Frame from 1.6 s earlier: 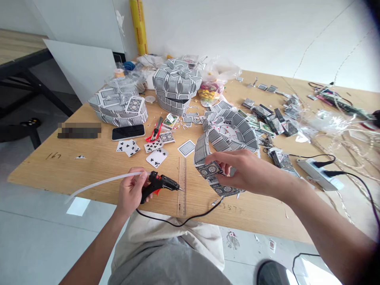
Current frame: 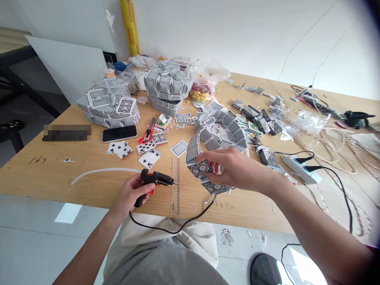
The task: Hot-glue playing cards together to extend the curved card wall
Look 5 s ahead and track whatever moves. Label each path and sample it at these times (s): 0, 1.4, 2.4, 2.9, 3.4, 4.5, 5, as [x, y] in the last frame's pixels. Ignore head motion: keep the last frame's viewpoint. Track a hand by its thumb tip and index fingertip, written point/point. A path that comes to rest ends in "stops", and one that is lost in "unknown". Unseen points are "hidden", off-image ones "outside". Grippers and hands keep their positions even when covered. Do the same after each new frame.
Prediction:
black hot glue gun: [151, 179] [145, 176] [159, 171] [160, 171] [160, 171] [178, 198] [177, 199]
long white glue stick: [105, 169] [93, 177] [114, 168] [116, 169] [116, 170] [136, 178] [128, 181]
left hand: [155, 184]/[150, 184] [150, 181]/[147, 183] [167, 177]/[162, 183] [168, 178]/[161, 187] [168, 178]/[166, 185] [186, 210]/[180, 210] [186, 210]/[182, 209]
right hand: [210, 172]/[196, 165] [208, 167]/[200, 143] [209, 181]/[205, 176] [209, 181]/[205, 175] [210, 181]/[205, 176] [166, 172]/[167, 174] [152, 191]/[151, 187]

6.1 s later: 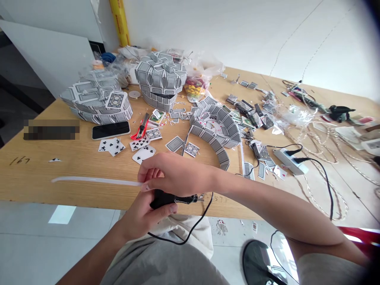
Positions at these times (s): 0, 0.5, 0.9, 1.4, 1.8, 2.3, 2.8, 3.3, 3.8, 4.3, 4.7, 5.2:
black hot glue gun: [166, 199] [169, 200] [169, 201] [169, 203] [168, 203] [168, 203] [165, 198] [144, 177] [142, 173] [152, 168] [156, 166] [157, 166]
long white glue stick: [100, 180] [119, 173] [77, 176] [83, 155] [81, 151] [81, 156] [81, 162] [69, 161] [72, 162] [83, 163] [87, 164] [88, 169]
left hand: [178, 206]/[174, 209] [176, 211]/[172, 213] [175, 212]/[171, 213] [175, 215]/[169, 210] [174, 213]/[170, 213] [174, 214]/[169, 212] [172, 206]/[167, 211] [151, 183]/[146, 189] [150, 178]/[149, 188] [160, 174]/[158, 177] [165, 172]/[162, 178] [166, 174]/[163, 185]
right hand: [142, 188]/[142, 188] [136, 196]/[137, 185] [133, 187]/[137, 190] [136, 184]/[141, 193] [136, 184]/[140, 193] [137, 187]/[140, 192] [133, 184]/[136, 191] [184, 155]/[179, 156] [190, 185]/[185, 182] [195, 182]/[193, 179] stops

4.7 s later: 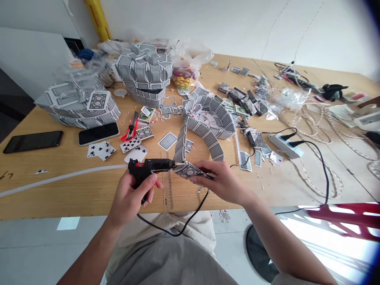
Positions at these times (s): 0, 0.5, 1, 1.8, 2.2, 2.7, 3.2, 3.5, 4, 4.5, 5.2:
long white glue stick: [64, 176] [66, 181] [65, 183] [64, 187] [62, 193] [60, 196] [58, 202] [61, 202] [64, 200] [61, 190] [64, 175]
left hand: [155, 173]/[155, 179] [156, 174]/[155, 186] [157, 175]/[153, 189] [157, 176]/[152, 187] [155, 182]/[148, 188] [156, 183]/[149, 187] [155, 182]/[155, 187] [157, 183]/[155, 188] [157, 182]/[156, 188] [155, 179]/[155, 187] [155, 177]/[154, 185]

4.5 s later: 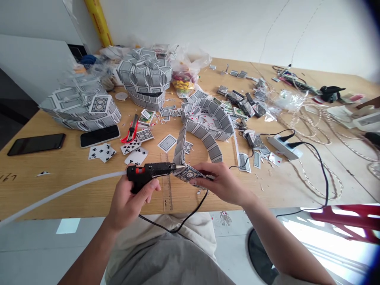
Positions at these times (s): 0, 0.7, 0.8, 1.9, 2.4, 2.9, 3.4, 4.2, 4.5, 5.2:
black hot glue gun: [145, 172] [145, 169] [146, 169] [128, 172] [133, 174] [134, 175] [137, 175] [138, 177] [140, 178] [143, 182]
long white glue stick: [64, 191] [67, 176] [67, 175] [47, 202] [67, 216] [74, 227] [79, 229] [84, 231] [88, 234] [97, 237]
curved playing-card wall: [197, 151] [198, 152] [198, 152] [188, 147] [181, 149] [179, 150] stops
left hand: [155, 180]/[154, 188] [155, 178]/[153, 187] [155, 177]/[154, 187] [141, 175]/[144, 181] [147, 176]/[142, 181] [147, 179]/[137, 179] [149, 177]/[137, 177] [150, 178]/[138, 177] [149, 180]/[134, 176] [151, 184]/[139, 178]
right hand: [190, 181]/[187, 178] [190, 183]/[187, 178] [190, 183]/[187, 179] [171, 136]/[167, 156] [157, 140]/[159, 157] [157, 141]/[156, 158] [157, 141]/[155, 158] [159, 140]/[157, 158] stops

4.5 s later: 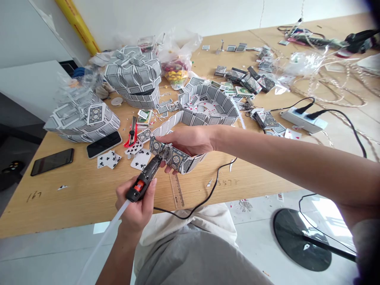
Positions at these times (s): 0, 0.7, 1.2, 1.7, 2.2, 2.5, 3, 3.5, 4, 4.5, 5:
black hot glue gun: [144, 180] [147, 184] [152, 179] [151, 179] [150, 179] [151, 179] [152, 179] [151, 181] [149, 183] [120, 168] [126, 169]
long white glue stick: [100, 241] [108, 243] [113, 245] [112, 245] [112, 245] [113, 245] [112, 245] [112, 245] [108, 244] [41, 212] [61, 197]
curved playing-card wall: [177, 146] [177, 146] [178, 146] [179, 146] [179, 146] [180, 146] [180, 145] [180, 145] [182, 145] [192, 144] [197, 144]
left hand: [153, 181]/[137, 179] [156, 184]/[142, 181] [158, 181]/[147, 179] [158, 181]/[146, 179] [157, 183]/[145, 181] [158, 183]/[146, 180] [158, 185]/[145, 179] [158, 186]/[145, 181] [157, 186]/[142, 181] [133, 167]/[135, 170] [133, 173]/[134, 176]
right hand: [155, 140]/[156, 157] [156, 140]/[156, 156] [155, 141]/[156, 156] [156, 141]/[156, 157] [158, 141]/[157, 157] [157, 142]/[157, 157] [157, 141]/[158, 158] [156, 140]/[159, 155] [160, 145]/[161, 160] [167, 158]/[175, 169] [180, 170]/[190, 175]

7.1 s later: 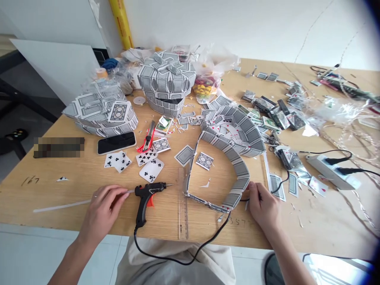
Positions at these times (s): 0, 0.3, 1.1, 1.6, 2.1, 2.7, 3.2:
stack of playing cards: [119, 112] [119, 112] [119, 109] [120, 107] [121, 109] [115, 97] [217, 200]
left hand: [126, 194]/[127, 192] [130, 184]/[131, 182] [181, 116]/[168, 126] [129, 109]/[120, 104] [131, 117]/[117, 110] [123, 108]/[116, 96] [196, 215]/[215, 203]
right hand: [250, 185]/[247, 192] [255, 184]/[249, 180] [255, 181]/[253, 178] [250, 182]/[248, 179] [251, 182]/[247, 180] [251, 182]/[246, 179] [261, 204]/[254, 197]

